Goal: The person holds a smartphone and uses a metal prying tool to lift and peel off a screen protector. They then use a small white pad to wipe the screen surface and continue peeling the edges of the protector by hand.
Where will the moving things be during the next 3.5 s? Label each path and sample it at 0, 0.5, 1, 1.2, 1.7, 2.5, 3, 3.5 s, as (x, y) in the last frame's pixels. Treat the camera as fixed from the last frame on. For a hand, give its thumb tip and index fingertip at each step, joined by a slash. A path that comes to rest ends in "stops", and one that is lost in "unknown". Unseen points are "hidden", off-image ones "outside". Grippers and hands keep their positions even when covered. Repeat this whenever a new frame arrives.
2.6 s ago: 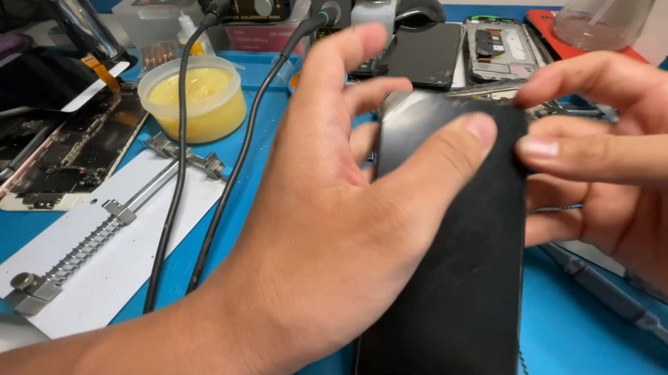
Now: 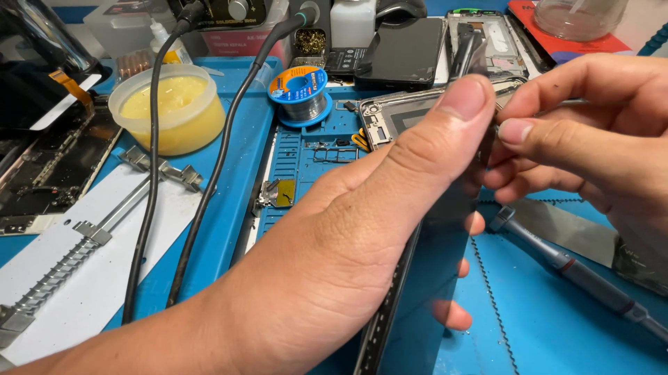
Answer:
black smartphone: (430, 242) (424, 247) (431, 245) (438, 248) (439, 254) (435, 252) (411, 253) (415, 245)
left hand: (465, 259)/(530, 302) (454, 91)/(513, 204) (476, 90)/(523, 175) (481, 113)/(532, 135) (502, 116)/(546, 182) (488, 107)/(533, 189) (412, 92)/(508, 181) (413, 94)/(508, 202)
right hand: (505, 130)/(497, 118) (482, 173)/(483, 181) (490, 160)/(482, 114) (489, 152)/(491, 118) (494, 141)/(485, 129) (503, 143)/(484, 133) (494, 159)/(490, 131) (496, 156)/(494, 131)

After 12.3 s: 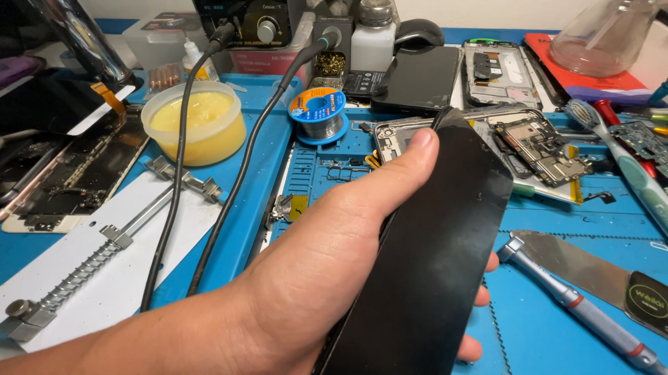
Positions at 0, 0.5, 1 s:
left hand: (429, 122)/(502, 256) (419, 125)/(504, 254) (400, 126)/(507, 232)

